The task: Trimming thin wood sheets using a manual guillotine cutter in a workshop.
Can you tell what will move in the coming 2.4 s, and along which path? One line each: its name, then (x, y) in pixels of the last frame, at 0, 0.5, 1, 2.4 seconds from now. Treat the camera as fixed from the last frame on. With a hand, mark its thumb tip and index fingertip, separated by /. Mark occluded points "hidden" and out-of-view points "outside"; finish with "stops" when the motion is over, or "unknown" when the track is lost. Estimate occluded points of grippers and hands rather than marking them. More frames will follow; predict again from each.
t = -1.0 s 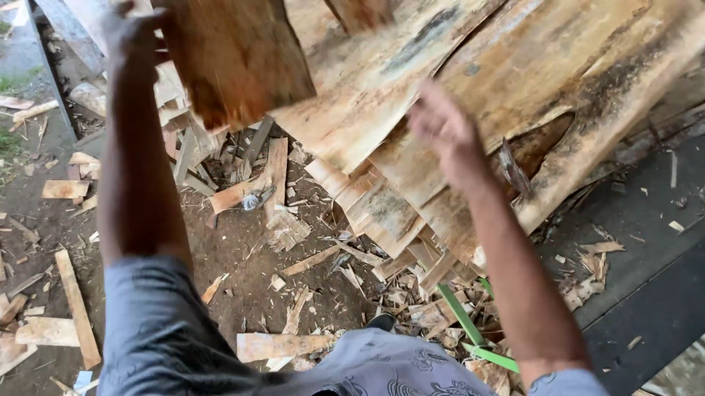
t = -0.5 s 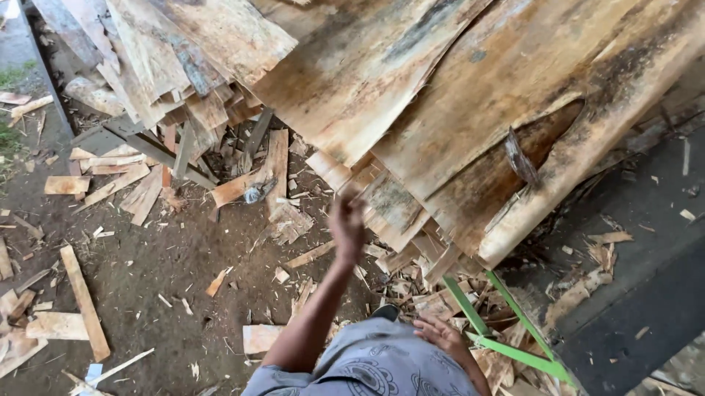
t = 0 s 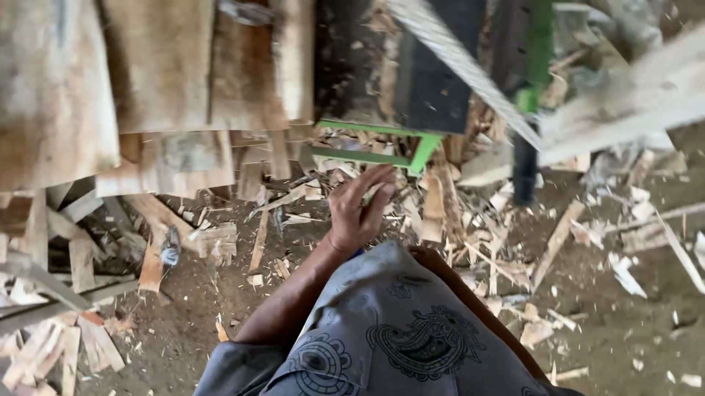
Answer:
green cutter lever with black grip: (527, 137) (498, 126) hidden (522, 193)
left hand: (385, 180)/(382, 159) (527, 179)/(529, 164) (546, 156)/(528, 167) (488, 256)/(486, 264)
right hand: (409, 259)/(406, 253) (432, 284)/(429, 281) (420, 304)/(422, 300) (437, 261)/(449, 264)

